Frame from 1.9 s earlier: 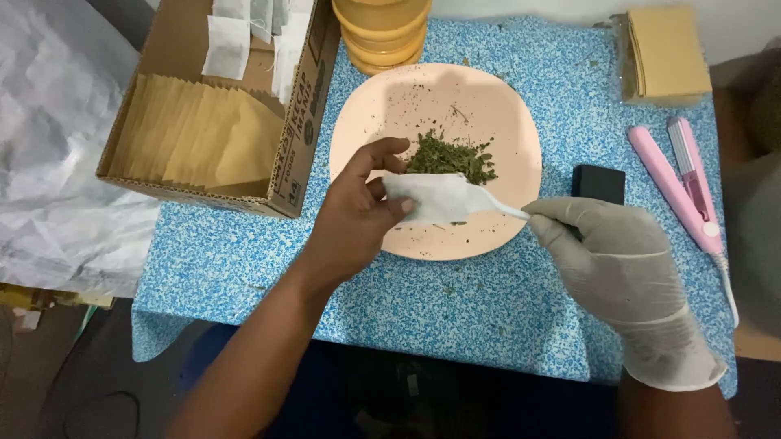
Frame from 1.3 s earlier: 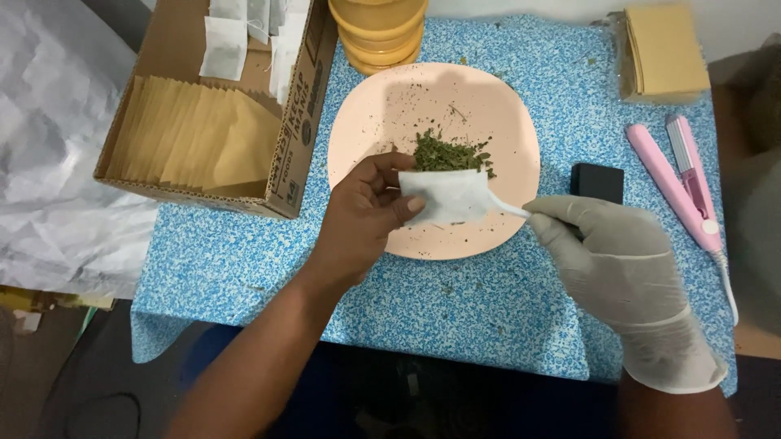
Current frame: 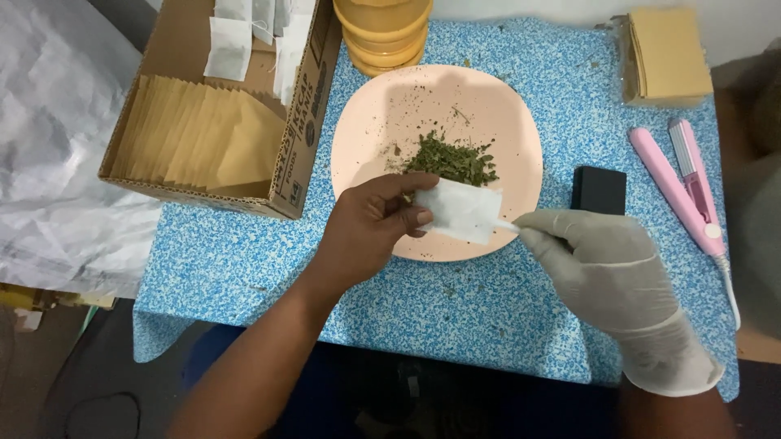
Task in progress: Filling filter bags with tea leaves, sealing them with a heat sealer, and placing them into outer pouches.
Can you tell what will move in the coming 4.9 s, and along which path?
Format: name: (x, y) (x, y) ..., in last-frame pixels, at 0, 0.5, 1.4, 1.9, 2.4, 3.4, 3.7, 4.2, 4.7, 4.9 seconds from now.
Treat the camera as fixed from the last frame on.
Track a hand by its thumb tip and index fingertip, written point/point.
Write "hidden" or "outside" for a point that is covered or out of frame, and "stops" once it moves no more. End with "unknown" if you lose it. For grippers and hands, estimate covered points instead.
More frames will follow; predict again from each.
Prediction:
white filter tea bag: (458, 210) (458, 214) (453, 213) (448, 205) (439, 195) (412, 166) (421, 177) (452, 199) (465, 197) (460, 201)
white plastic spoon: (498, 223) (498, 225) (497, 225) (493, 221) (504, 216) (508, 174) (509, 175) (495, 179) stops
left hand: (427, 214)/(434, 180) (427, 213)/(435, 179) (425, 209)/(431, 172) (424, 205)/(428, 168) (413, 195)/(415, 159) (403, 177)/(404, 165) (415, 187)/(410, 179) (447, 217)/(459, 187) (436, 210)/(434, 177) (421, 194)/(421, 178)
right hand: (523, 234)/(517, 224) (521, 235)/(511, 223) (525, 235)/(512, 226) (529, 232)/(513, 230) (544, 226)/(522, 228) (537, 185)/(533, 178) (528, 187)/(529, 173) (475, 221)/(484, 209) (491, 214)/(494, 209) (478, 217)/(481, 210)

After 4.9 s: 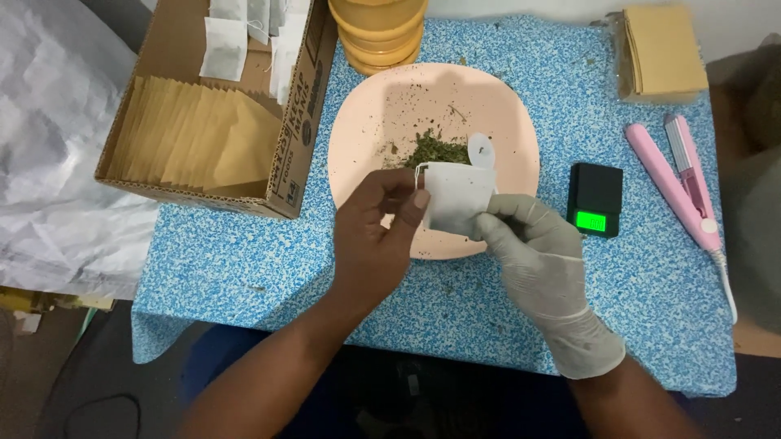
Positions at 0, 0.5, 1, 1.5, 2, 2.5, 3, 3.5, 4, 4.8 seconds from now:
white filter tea bag: (458, 199) (452, 208) (443, 214) (439, 203) (526, 162) (617, 168) (605, 180) stops
left hand: (418, 193)/(419, 176) (440, 210)/(425, 208) (447, 211)/(429, 174) (448, 210)/(433, 180) (431, 206)/(428, 177) stops
right hand: (476, 215)/(479, 208) (467, 220)/(465, 220) (463, 223)/(461, 223) (457, 231)/(462, 211) (529, 192)/(538, 169) (626, 196)/(640, 185) (619, 200)/(631, 190) (659, 183)/(644, 183) stops

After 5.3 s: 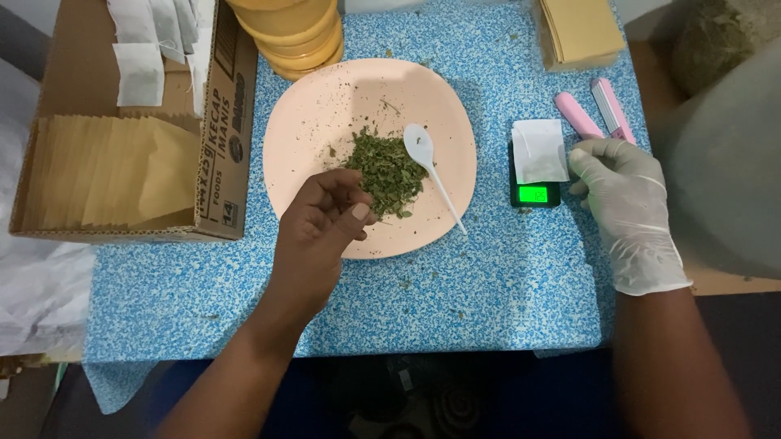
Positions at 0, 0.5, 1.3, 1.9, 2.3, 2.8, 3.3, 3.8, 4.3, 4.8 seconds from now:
white filter tea bag: (539, 151) (541, 150) (419, 206) (319, 186) (305, 185) (311, 180) (317, 181) (320, 180) (324, 180) (353, 189)
white plastic spoon: (432, 172) (432, 172) (432, 172) (432, 172) (429, 170) (450, 129) (437, 125) (427, 139) (434, 132) (419, 135)
left hand: (362, 206)/(360, 178) (362, 205)/(359, 177) (396, 226)/(395, 196) (307, 183)/(313, 168) (284, 177)/(285, 169) (292, 176)/(299, 170) (294, 175)/(302, 176) (297, 175)/(305, 173) (297, 175)/(307, 175) (333, 184)/(332, 197)
right hand: (573, 154)/(568, 151) (558, 166)/(564, 147) (447, 223)/(440, 206) (428, 210)/(439, 189) (438, 196)/(435, 178) (469, 139)/(460, 132) (452, 135)/(444, 126) (446, 145)/(440, 137) (454, 142)/(446, 132) (442, 142)/(438, 131)

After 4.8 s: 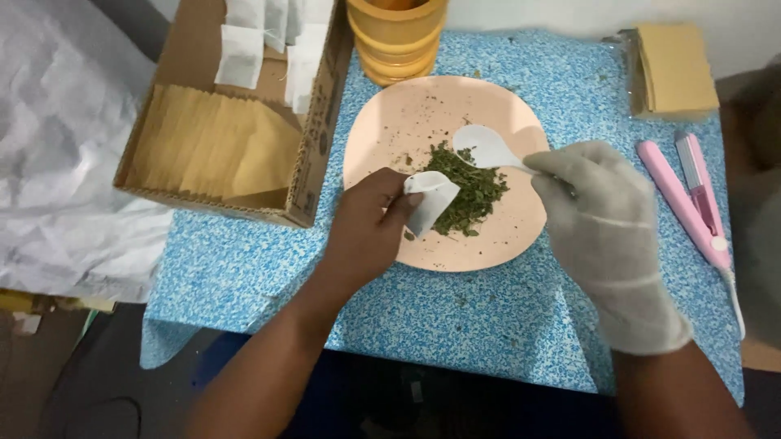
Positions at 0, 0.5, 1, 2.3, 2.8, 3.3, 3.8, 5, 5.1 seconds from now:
white filter tea bag: (431, 201) (438, 210) (442, 208) (449, 205) (464, 216) (468, 218) (463, 229) (627, 183) (628, 186)
white plastic spoon: (512, 162) (496, 179) (493, 190) (505, 177) stops
left hand: (414, 194)/(410, 206) (421, 200)/(401, 219) (422, 199)/(402, 222) (427, 189)/(436, 220) (428, 199)/(435, 183) (467, 234)/(466, 226) (445, 212)/(445, 181) (452, 228)/(442, 173) (451, 230)/(441, 177)
right hand: (533, 172)/(533, 162) (521, 188)/(515, 172) (522, 202)/(515, 184) (455, 223)/(465, 204) (479, 220)/(477, 218) (477, 226)/(472, 223) (481, 232)/(481, 228) (643, 206)/(663, 181) (641, 210)/(660, 184)

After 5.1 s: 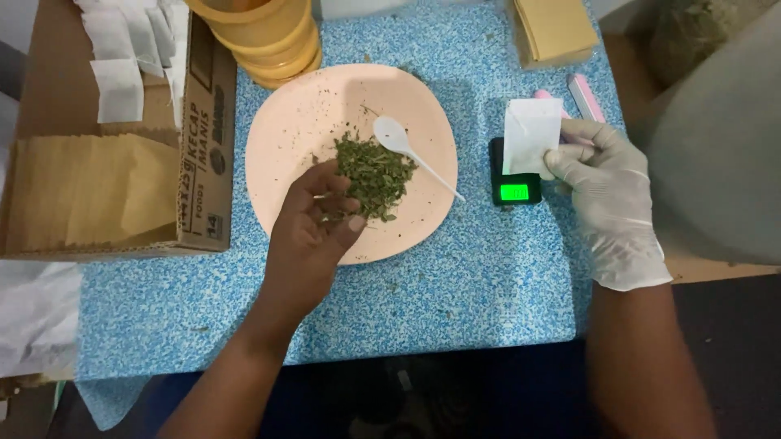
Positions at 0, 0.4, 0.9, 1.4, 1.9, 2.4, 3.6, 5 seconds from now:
white filter tea bag: (532, 137) (527, 143) (525, 144) (525, 146) (525, 146) (525, 146) (536, 128) (519, 147)
right hand: (546, 157)/(558, 128) (539, 157)/(555, 130) (543, 150)/(549, 140) (566, 142)/(554, 139) (569, 140)/(557, 136) (568, 142)/(554, 140) (554, 144)/(564, 116) (573, 139)/(566, 130)

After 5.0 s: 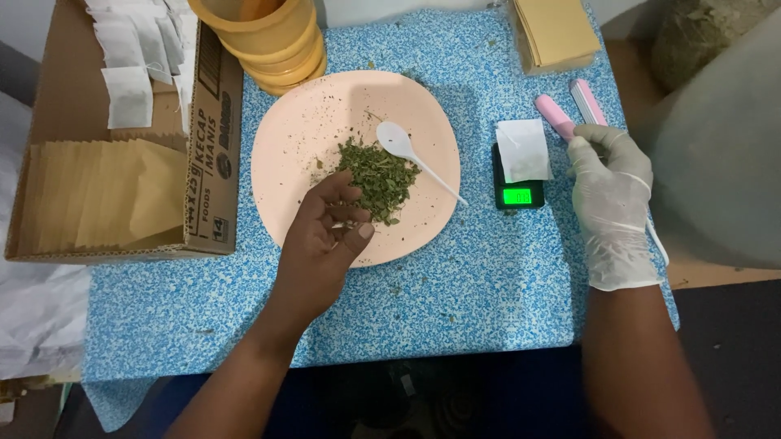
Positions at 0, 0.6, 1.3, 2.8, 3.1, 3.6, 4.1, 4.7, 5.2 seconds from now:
white filter tea bag: (522, 150) (522, 150) (522, 150) (352, 194) (351, 191) (351, 192) (351, 194) (350, 193) (357, 198)
right hand: (576, 143)/(569, 134) (573, 143)/(565, 137) (565, 145)/(558, 136) (547, 164)/(530, 137) (552, 173)/(520, 142) (550, 176)/(521, 144) (552, 175)/(521, 145) (564, 183)/(539, 160) (551, 182)/(532, 159)

